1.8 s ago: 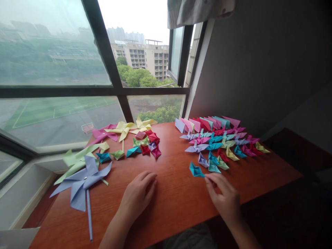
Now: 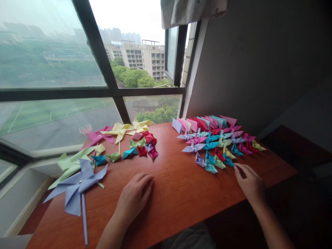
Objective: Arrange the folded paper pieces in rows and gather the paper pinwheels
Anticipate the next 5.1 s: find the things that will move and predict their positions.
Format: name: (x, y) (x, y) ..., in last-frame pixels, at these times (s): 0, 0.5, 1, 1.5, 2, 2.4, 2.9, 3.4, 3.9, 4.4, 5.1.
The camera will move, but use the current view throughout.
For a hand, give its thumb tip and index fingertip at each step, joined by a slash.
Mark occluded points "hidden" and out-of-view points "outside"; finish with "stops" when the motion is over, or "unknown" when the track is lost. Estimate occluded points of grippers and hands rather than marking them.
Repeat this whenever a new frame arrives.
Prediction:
magenta paper boat: (153, 154) (153, 154) (153, 154) (154, 155) (164, 165) (168, 175) (169, 175) (200, 168) (243, 163) (239, 160) (238, 159)
left hand: (152, 183)/(155, 181) (152, 183)/(155, 181) (151, 183)/(155, 181) (151, 161)/(152, 156) (158, 167)/(159, 171) (162, 172)/(165, 175) (164, 174)/(169, 174) (160, 172)/(164, 169) (162, 172)/(165, 171) stops
right hand: (237, 168)/(234, 165) (236, 168)/(234, 164) (206, 172)/(202, 169) (179, 173)/(175, 173) (180, 172)/(175, 171) (177, 174)/(174, 172) (177, 174)/(174, 175) (213, 176)/(210, 174) (253, 169)/(252, 168) (247, 164)/(246, 164) (244, 163)/(244, 163)

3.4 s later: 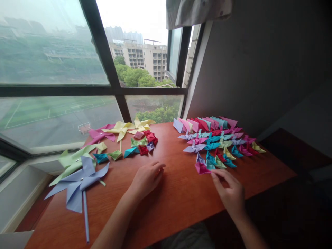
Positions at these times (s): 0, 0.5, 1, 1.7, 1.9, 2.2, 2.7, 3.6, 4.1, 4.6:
magenta paper boat: (202, 168) (243, 164) (239, 162) stops
red paper boat: (143, 150) (143, 150) (143, 150) (143, 150) (143, 150) (143, 150) (142, 149) (144, 153) (144, 156) (147, 157)
left hand: (162, 171)/(166, 169) (163, 171)/(166, 171) (163, 171)/(166, 171) (163, 170)/(166, 172) (163, 171)/(166, 171) (156, 164)/(159, 163) (147, 159)/(148, 153) (148, 156)/(147, 156) (149, 156)/(147, 157) (152, 159)/(149, 158)
right hand: (215, 176)/(211, 174) (253, 170)/(252, 169) (247, 165)/(246, 165) (244, 165)/(244, 164) (246, 165)/(247, 163) (221, 174)/(218, 170) (185, 177)/(181, 176) (187, 176)/(183, 175) stops

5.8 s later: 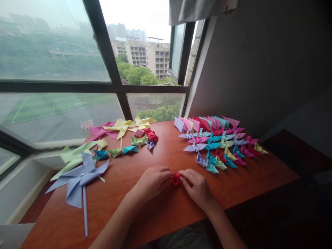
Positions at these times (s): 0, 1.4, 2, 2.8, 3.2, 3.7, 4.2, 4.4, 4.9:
red paper boat: (176, 179) hidden (249, 160) stops
lavender paper boat: (150, 145) (150, 145) (150, 145) (150, 145) (150, 145) (150, 145) (152, 145) (151, 145) (165, 166)
left hand: (170, 179)/(173, 181) (162, 168)/(164, 168) (162, 168)/(165, 169) (162, 168)/(165, 170) (163, 167)/(165, 170) (159, 165)/(162, 162) (152, 151)/(153, 146) (150, 150)/(150, 153) (155, 165)/(160, 167)

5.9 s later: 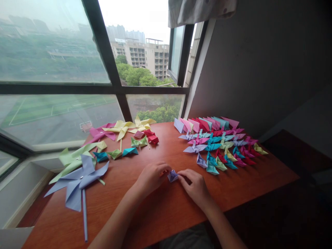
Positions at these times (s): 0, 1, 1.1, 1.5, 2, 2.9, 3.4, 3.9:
lavender paper boat: (173, 176) (176, 167) (177, 169) (201, 169) (267, 163) (257, 159) stops
left hand: (168, 172)/(171, 175) (164, 164)/(167, 167) (165, 165)/(168, 168) (164, 168)/(167, 167) (166, 169)/(168, 171) stops
right hand: (180, 176)/(177, 176) (189, 171)/(185, 172) (189, 171)/(185, 173) (212, 178)/(209, 175) (278, 169)/(277, 168) (263, 165)/(263, 163) (266, 166)/(265, 163) (262, 161)/(261, 159)

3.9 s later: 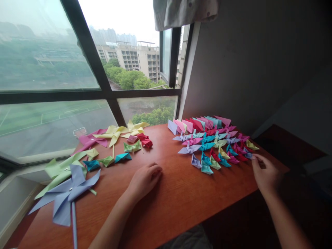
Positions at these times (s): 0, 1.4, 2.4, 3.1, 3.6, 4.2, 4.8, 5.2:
teal paper boat: (123, 158) (132, 160) (157, 177) (157, 172) (200, 159) (265, 158) (257, 153) (256, 155)
left hand: (160, 173)/(163, 175) (128, 161)/(131, 158) (153, 174)/(157, 172) (150, 170)/(153, 170) (151, 171)/(153, 171) (154, 170)/(156, 172) stops
right hand: (254, 158)/(253, 155) (169, 169)/(164, 170) (164, 176)/(161, 177) (167, 170)/(165, 172) (213, 166)/(211, 165) (273, 164)/(274, 164) (265, 159)/(264, 158) unknown

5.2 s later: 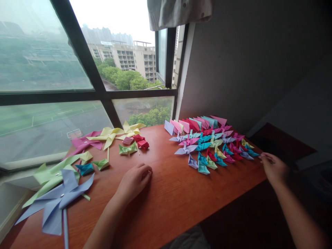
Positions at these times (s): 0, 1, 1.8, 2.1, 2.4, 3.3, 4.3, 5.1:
red paper boat: (143, 144) (143, 144) (146, 149) (145, 149) (149, 147) (161, 176) stops
left hand: (150, 173)/(153, 175) (149, 175)/(152, 176) (149, 175)/(152, 177) (148, 175)/(151, 178) (146, 172)/(148, 173) (151, 177)/(159, 175) (154, 177)/(156, 177) (157, 176)/(158, 179)

